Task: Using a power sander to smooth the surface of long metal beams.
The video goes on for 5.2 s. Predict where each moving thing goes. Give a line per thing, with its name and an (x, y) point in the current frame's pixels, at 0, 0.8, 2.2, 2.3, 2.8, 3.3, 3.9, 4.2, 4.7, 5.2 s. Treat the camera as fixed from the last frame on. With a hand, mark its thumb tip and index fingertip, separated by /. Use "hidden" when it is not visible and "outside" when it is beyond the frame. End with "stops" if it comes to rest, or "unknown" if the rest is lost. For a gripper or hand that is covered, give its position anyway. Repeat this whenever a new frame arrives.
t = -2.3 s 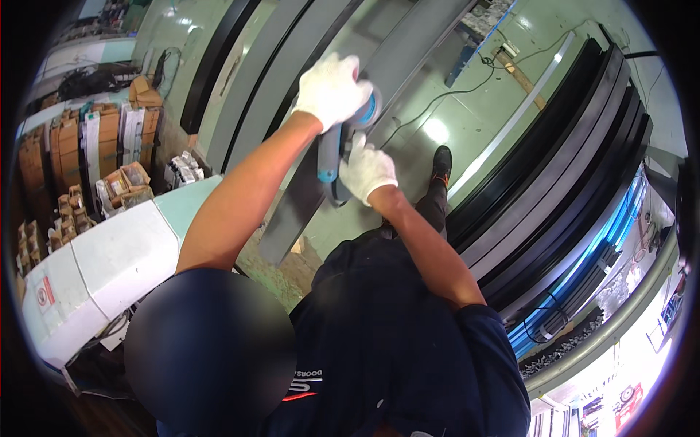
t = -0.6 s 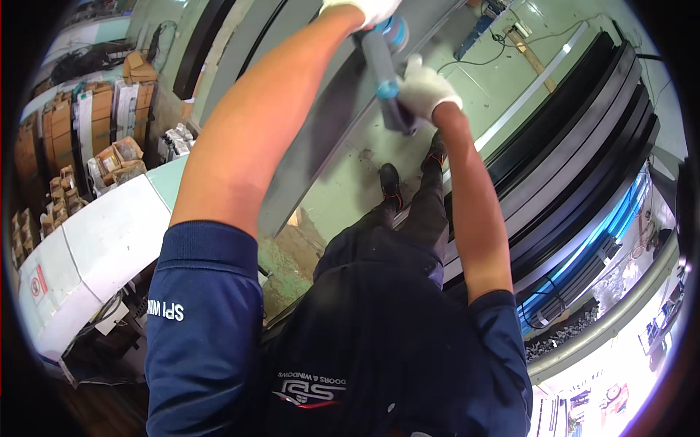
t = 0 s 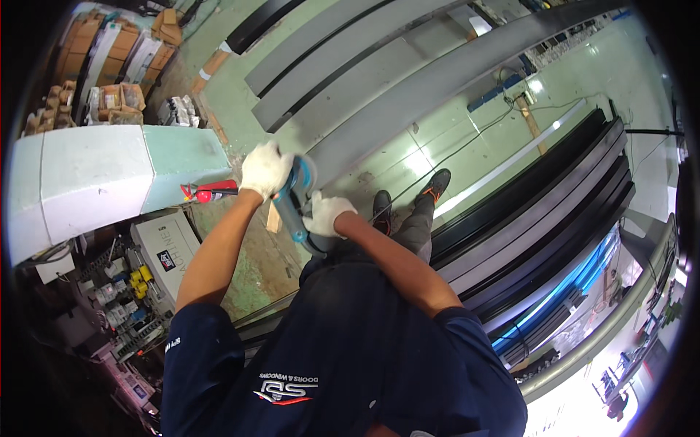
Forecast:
teal and gray power sander: (294, 194) (422, 109) (458, 75) (440, 89) (333, 171) (280, 205) (411, 98) (422, 90) (302, 175) (293, 197)
left hand: (289, 152)/(277, 154) (448, 68)/(430, 68) (479, 40)/(467, 37) (459, 50)/(448, 48) (338, 124)/(325, 132) (273, 167)/(266, 177) (426, 63)/(409, 68) (432, 56)/(416, 62) (307, 138)/(295, 143) (294, 152)/(285, 160)
right hand: (302, 219)/(319, 200) (418, 137)/(433, 135) (442, 134)/(472, 117) (418, 154)/(454, 131) (344, 225)/(373, 186) (322, 248)/(325, 200) (418, 159)/(446, 128) (432, 132)/(461, 110) (322, 223)/(336, 180) (316, 241)/(322, 202)

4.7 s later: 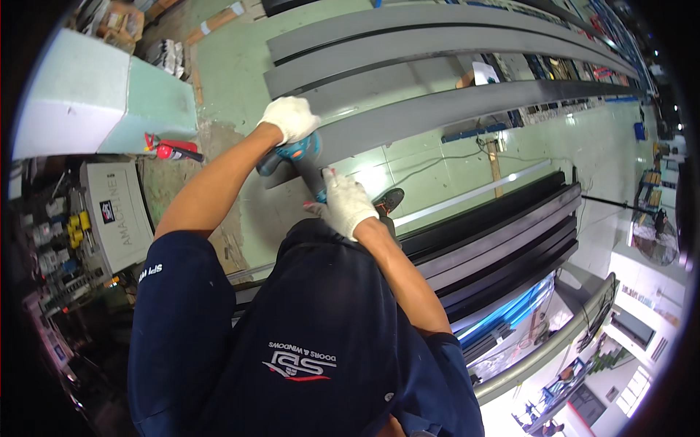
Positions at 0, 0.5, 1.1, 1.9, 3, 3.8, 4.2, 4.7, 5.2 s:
teal and gray power sander: (300, 153) (284, 171) (427, 111) (292, 148) (430, 113) (269, 162) (279, 165) (382, 128) (287, 154)
left hand: (316, 119)/(300, 121) (301, 128)/(285, 133) (447, 82)/(437, 81) (309, 112)/(302, 114) (457, 91)/(445, 89) (291, 125)/(278, 128) (296, 128)/(286, 131) (413, 108)/(398, 107) (312, 124)/(298, 128)
right hand: (308, 205)/(330, 167) (296, 222)/(310, 185) (423, 139)/(447, 124) (296, 182)/(316, 143) (421, 136)/(441, 123) (273, 201)/(288, 168) (285, 202)/(300, 173) (380, 152)/(401, 134) (292, 182)/(308, 161)

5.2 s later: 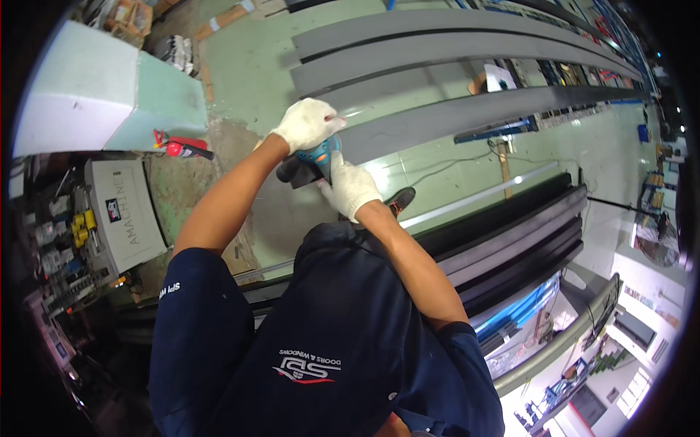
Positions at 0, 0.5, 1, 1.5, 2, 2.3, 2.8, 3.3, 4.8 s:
teal and gray power sander: (316, 154) (325, 174) (414, 135) (353, 150) (354, 160) (454, 122) (326, 159) (366, 138) (323, 163)
left hand: (344, 124)/(327, 128) (348, 134)/(329, 142) (368, 98)/(365, 102) (278, 170)/(296, 171) (265, 164)/(294, 161) (279, 157)/(287, 158) (260, 167)/(297, 154) (269, 162)/(302, 155) (276, 159)/(298, 151)
right hand: (322, 182)/(338, 161) (335, 198)/(348, 172) (408, 148)/(435, 108) (332, 145)/(349, 108) (335, 161)/(345, 125) (441, 115)/(466, 91) (308, 156)/(316, 122) (355, 136)/(367, 103) (296, 164)/(296, 131)

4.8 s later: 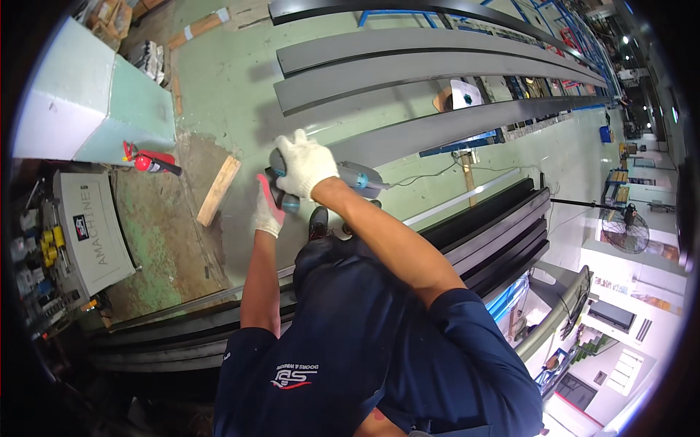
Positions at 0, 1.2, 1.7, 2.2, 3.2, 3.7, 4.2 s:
teal and gray power sander: (312, 178) (396, 156) (473, 120) (496, 118) (516, 113) (499, 115) (439, 139)
left hand: (258, 173)/(279, 166) (263, 164)/(255, 177) (258, 166)/(250, 180) (290, 142)/(273, 145) (517, 96)/(512, 90) (486, 116)/(481, 102) (419, 127)/(406, 109)
right hand: (285, 178)/(286, 145) (364, 157)/(370, 136) (467, 106)/(478, 98) (486, 102)/(497, 101) (516, 91)/(517, 93) (501, 90)/(497, 91) (439, 107)/(436, 99)

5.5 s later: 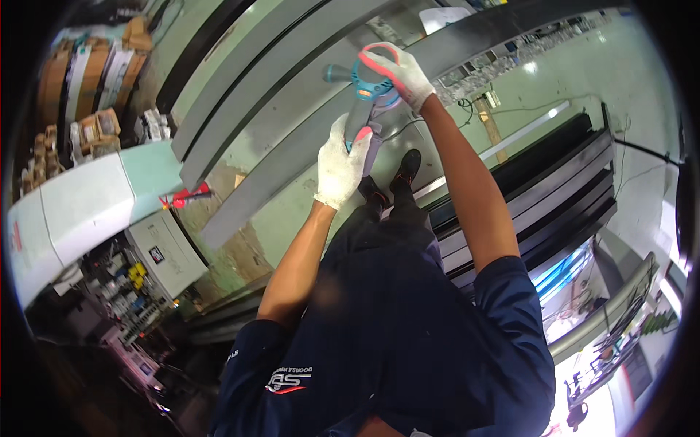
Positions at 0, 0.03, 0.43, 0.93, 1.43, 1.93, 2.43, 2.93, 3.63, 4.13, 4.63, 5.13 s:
teal and gray power sander: (370, 90) (366, 91) (322, 127) (260, 182) (232, 227) (273, 187) (366, 102) (391, 73) (232, 225) (273, 198) (395, 88) (330, 130)
left hand: (366, 130)/(346, 111) (364, 134)/(345, 116) (325, 169)/(310, 153) (272, 212)/(253, 198) (236, 217)/(213, 198) (283, 176)/(263, 155) (394, 82)/(377, 55) (417, 56)/(406, 30) (227, 213)/(208, 209) (274, 179)/(249, 171) (427, 77)/(408, 56) (356, 124)/(338, 98)
right hand: (362, 53)/(364, 49) (360, 59)/(362, 56) (311, 96)/(315, 91) (248, 166)/(253, 154) (295, 185)/(286, 162) (429, 58)/(442, 34) (472, 21)/(487, 4) (474, 24)/(480, 7) (481, 24)/(490, 7) stops

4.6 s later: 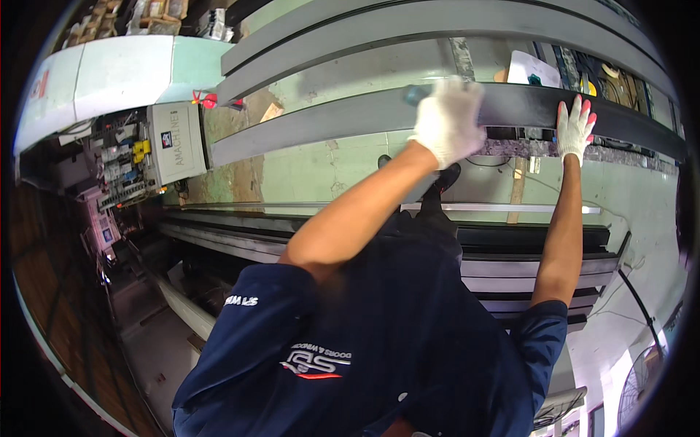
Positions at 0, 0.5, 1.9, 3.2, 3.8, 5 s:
teal and gray power sander: (440, 118) (363, 122) (411, 123) (424, 111) (257, 145) (421, 119)
left hand: (474, 125)/(470, 96) (388, 129)/(385, 98) (435, 138)/(437, 112) (452, 117)/(453, 94) (266, 128)/(252, 110) (456, 122)/(447, 93)

